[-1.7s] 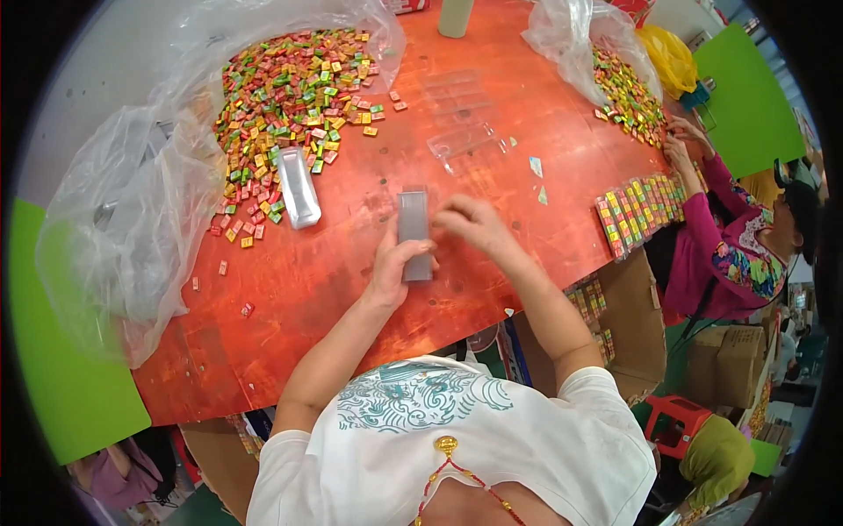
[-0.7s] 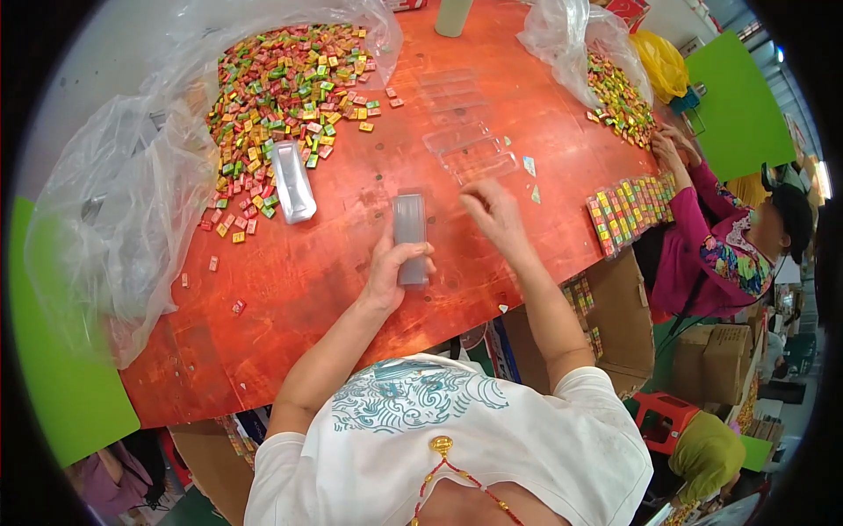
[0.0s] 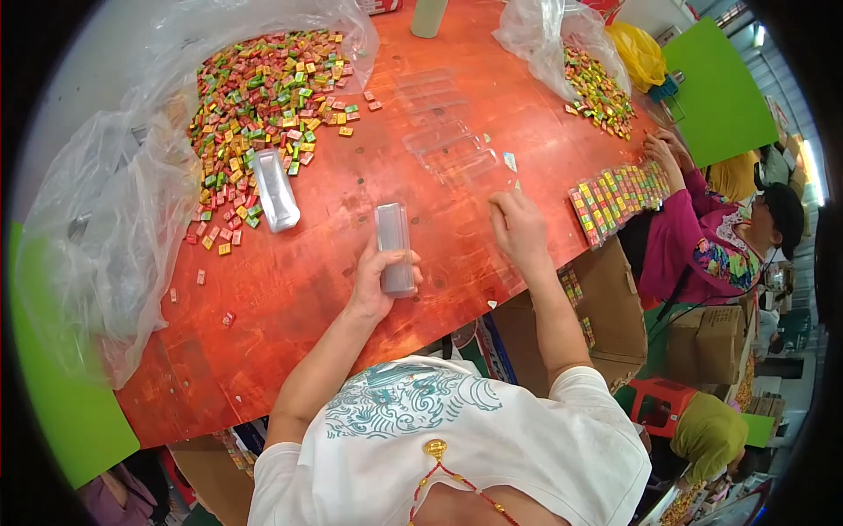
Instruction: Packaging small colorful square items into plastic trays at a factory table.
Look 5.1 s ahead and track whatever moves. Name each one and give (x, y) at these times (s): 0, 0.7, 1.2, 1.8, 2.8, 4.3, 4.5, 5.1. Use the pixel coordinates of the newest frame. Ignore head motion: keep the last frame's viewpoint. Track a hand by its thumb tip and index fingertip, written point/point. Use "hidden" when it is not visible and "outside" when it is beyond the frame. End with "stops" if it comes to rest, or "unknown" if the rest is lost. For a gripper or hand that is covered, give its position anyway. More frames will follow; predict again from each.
stack of clear plastic trays: (394, 249) (404, 240) (396, 237) (393, 203) (396, 199) (399, 196) (402, 200) (400, 193)
clear plastic tray: (432, 103) (432, 103) (432, 103) (432, 103) (435, 78) (444, 74) stops
clear plastic tray: (494, 237) (480, 136) stops
clear plastic tray: hidden (408, 236) (485, 218) (479, 200) hidden (474, 137) (474, 140) (490, 135)
left hand: (399, 253)/(397, 227) (409, 246)/(409, 224) (396, 240)/(406, 227) (392, 206)/(410, 208) (390, 204)/(408, 188) (392, 199)/(413, 188) stops
right hand: (493, 205)/(494, 200) (414, 236)/(413, 242) (493, 208)/(493, 208) (505, 217)/(501, 209) (412, 99)/(422, 76) (470, 169)/(481, 134) (471, 157)/(479, 129) (489, 211)/(500, 178)

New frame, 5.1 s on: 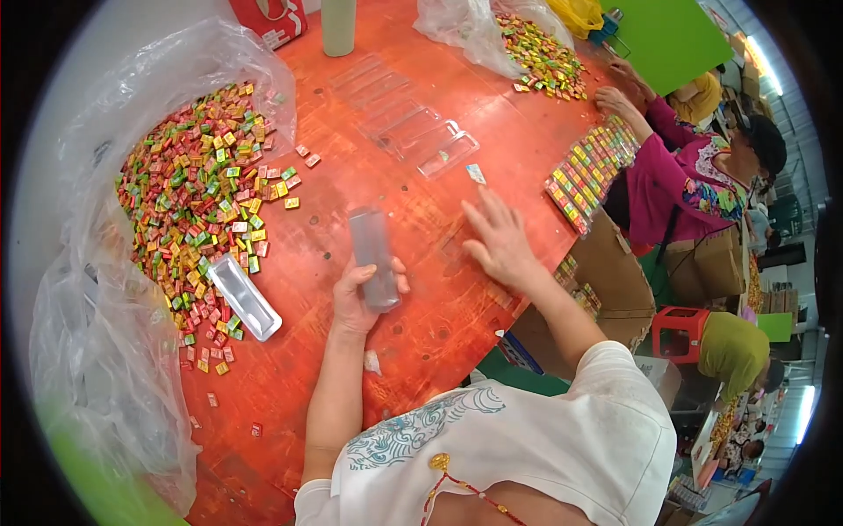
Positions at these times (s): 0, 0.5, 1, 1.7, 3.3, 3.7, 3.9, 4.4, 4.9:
stack of clear plastic trays: (373, 259) (378, 260) (400, 292) (400, 314) (424, 315) (437, 313) (444, 314) (448, 324) (439, 324)
clear plastic tray: hidden hidden (400, 278) (467, 210) (476, 178) stops
clear plastic tray: hidden hidden hidden hidden (497, 225) (493, 197) stops
clear plastic tray: hidden hidden hidden hidden hidden hidden (447, 312) (452, 323) (464, 318)
left hand: (368, 267)/(386, 245) (374, 267)/(386, 245) (414, 299)/(407, 265) (402, 321)/(406, 296) (427, 321)/(429, 294) (443, 319)/(439, 289) (454, 320)/(445, 288) (462, 333)/(454, 300) (451, 331)/(450, 304)
right hand: (469, 239)/(471, 200) (459, 193)/(466, 159) (416, 282)/(413, 283) (496, 227)/(492, 221) (518, 234)/(517, 227) (484, 251)/(481, 239) (458, 312)/(455, 319) (468, 317)/(461, 322) (471, 307)/(467, 312)

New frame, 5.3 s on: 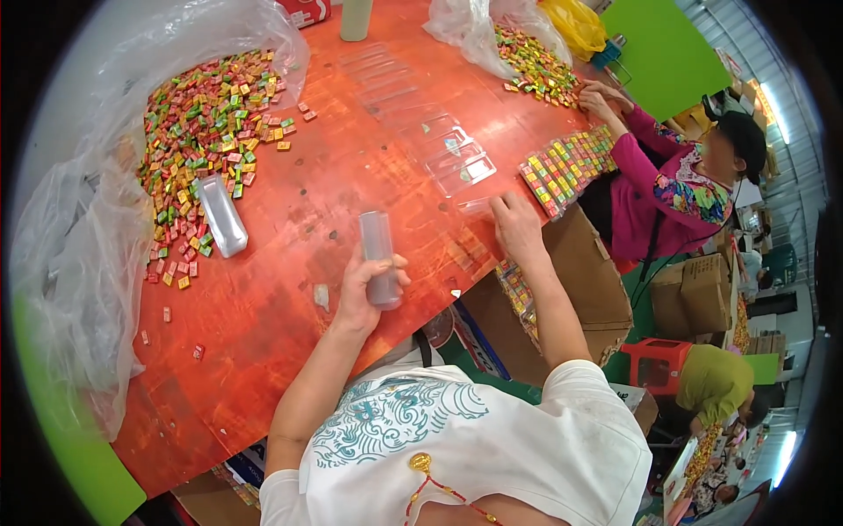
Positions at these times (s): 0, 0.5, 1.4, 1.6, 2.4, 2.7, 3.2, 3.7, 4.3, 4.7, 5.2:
stack of clear plastic trays: (379, 259) (383, 252) (324, 231) (322, 233) (325, 235) (324, 234) (323, 232) (323, 234) (325, 224) (311, 220) (305, 230)
clear plastic tray: (487, 208) (486, 190) stops
clear plastic tray: hidden (384, 250) (333, 140) (329, 126) (320, 92) stops
clear plastic tray: hidden hidden hidden hidden hidden hidden hidden hidden (329, 221) (326, 179) (329, 114)
left hand: (382, 261)/(385, 243) (394, 258)/(389, 235) (320, 232)/(333, 225) (316, 234)/(334, 228) (324, 239)/(331, 223) (324, 239)/(332, 223) (322, 237)/(331, 221) (321, 236)/(331, 220) (334, 224)/(328, 204) (311, 215)/(328, 207) (305, 229)/(316, 221)
right hand: (497, 209)/(497, 204) (389, 245)/(390, 249) (345, 141)/(345, 139) (343, 128)/(343, 124) (328, 105)/(322, 99) (320, 117)/(315, 108) (311, 118)/(303, 107) (339, 102)/(336, 95) (327, 209)/(331, 216) (336, 174)/(339, 181) (337, 117)/(334, 114)

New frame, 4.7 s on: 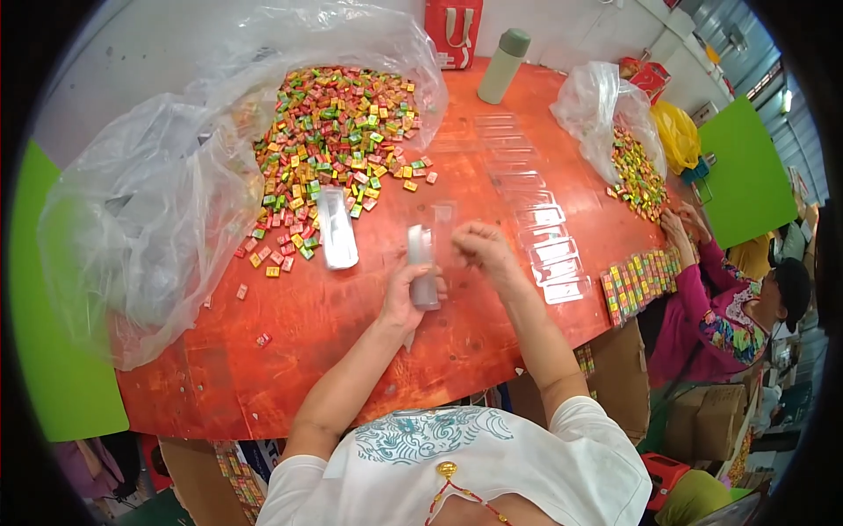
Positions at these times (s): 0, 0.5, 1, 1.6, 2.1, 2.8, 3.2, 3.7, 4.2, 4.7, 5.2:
stack of clear plastic trays: (421, 267) (412, 273) (425, 265) (419, 266) (424, 267) (422, 278) (435, 288) (423, 291) (436, 298) (415, 295) (432, 310)
clear plastic tray: (444, 234) (454, 167) (457, 159) stops
clear plastic tray: hidden hidden (429, 264) (457, 192) (460, 186) stops
clear plastic tray: hidden hidden hidden hidden (427, 266) (461, 218) stops
clear plastic tray: hidden hidden hidden hidden hidden hidden (440, 289) (467, 249) (466, 241) stops
clear plastic tray: hidden hidden hidden hidden hidden hidden hidden hidden (441, 302) (469, 275) (475, 263)
left hand: (424, 264)/(439, 260) (413, 273)/(423, 268) (431, 265)/(430, 249) (418, 264)/(432, 263) (431, 268)/(428, 250) (427, 281)/(426, 265) (445, 291)/(441, 268) (433, 295)/(426, 276) (447, 302)/(444, 279) (425, 300)/(421, 281) (446, 319)/(440, 288)
right hand: (457, 235)/(457, 242) (462, 174)/(461, 170) (428, 252)/(429, 259) (465, 189)/(467, 189) (428, 254)/(430, 262) (471, 221)/(473, 221) (444, 273)/(443, 279) (475, 245)/(477, 245) (448, 288)/(445, 294) (479, 276)/(483, 272) (445, 304)/(441, 310)

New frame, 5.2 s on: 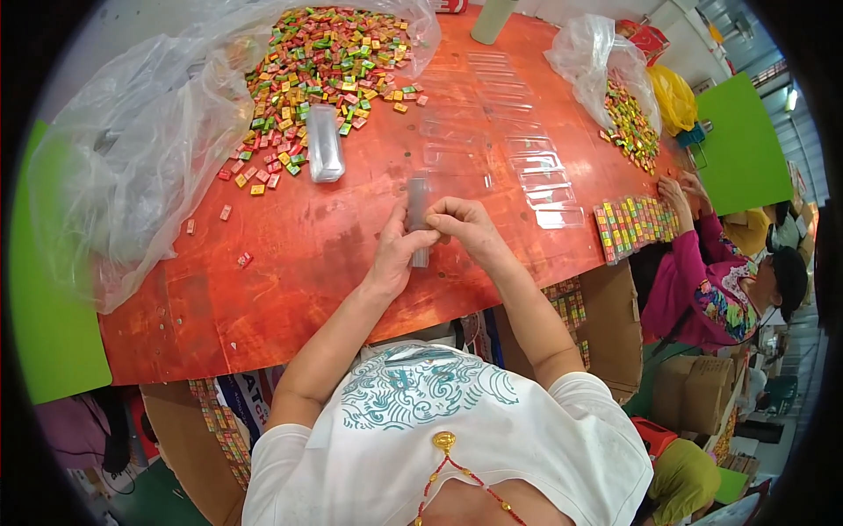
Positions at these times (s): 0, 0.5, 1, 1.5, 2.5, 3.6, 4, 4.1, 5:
stack of clear plastic trays: (418, 222) (395, 219) (424, 239) (398, 228) (386, 227) (391, 232) (420, 241) (420, 243) (433, 259)
clear plastic tray: (454, 156) (454, 156) (454, 156) (454, 156) (453, 118) (471, 154) stops
clear plastic tray: (421, 221) (459, 212) (456, 201) (456, 201) hidden (475, 196) stops
clear plastic tray: hidden hidden (429, 238) (486, 238) (460, 198) (477, 212) (484, 218) stops
left hand: (432, 230)/(426, 201) (404, 225)/(399, 203) (435, 252)/(429, 216) (405, 237)/(403, 218) (385, 235)/(396, 218) (389, 239)/(401, 221) (423, 250)/(429, 227) (425, 255)/(430, 232) (444, 269)/(439, 236)
right hand: (431, 216)/(428, 223) (478, 219)/(474, 213) (432, 239)/(429, 242) (500, 230)/(501, 224) (422, 151)/(435, 123) (462, 228)/(477, 192) (476, 240)/(490, 208) (480, 238)/(494, 208) (441, 250)/(437, 253)

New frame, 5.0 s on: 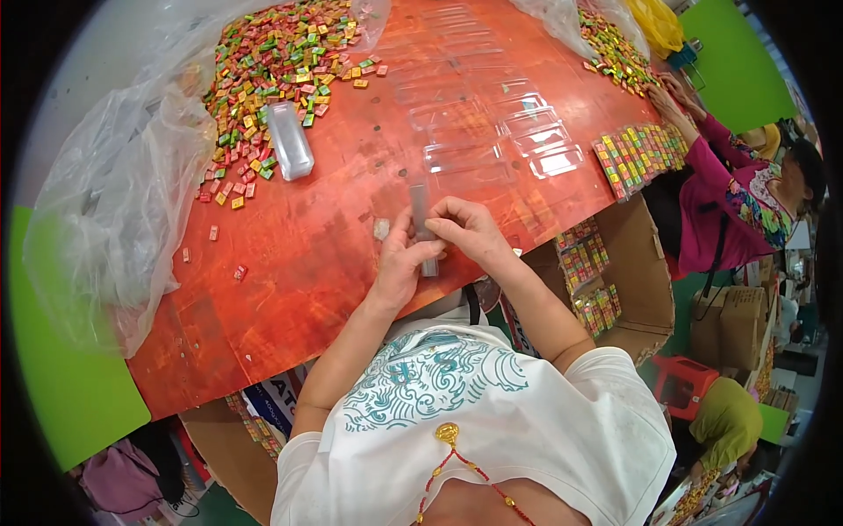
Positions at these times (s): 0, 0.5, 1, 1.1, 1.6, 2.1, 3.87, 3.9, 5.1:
stack of clear plastic trays: (424, 230) (436, 241) (439, 246) (438, 246) (422, 235) (427, 235) (453, 250) (452, 251) (404, 235)
clear plastic tray: (427, 229) (441, 239) (445, 244) (454, 240) (490, 204) (483, 201) stops
left hand: (437, 239)/(427, 205) (446, 253)/(449, 226) (448, 257)/(454, 229) (441, 255)/(450, 233) (429, 244)/(431, 223) (434, 245)/(433, 220) (459, 265)/(460, 234) (459, 265)/(460, 233) (411, 243)/(413, 223)
right hand: (430, 219)/(428, 223) (445, 229)/(445, 237) (452, 235)/(452, 244) (463, 236)/(460, 243) (500, 218)/(496, 211) (483, 217)/(479, 214) (576, 200)/(576, 191) (573, 199)/(573, 190) (502, 237)/(500, 227)

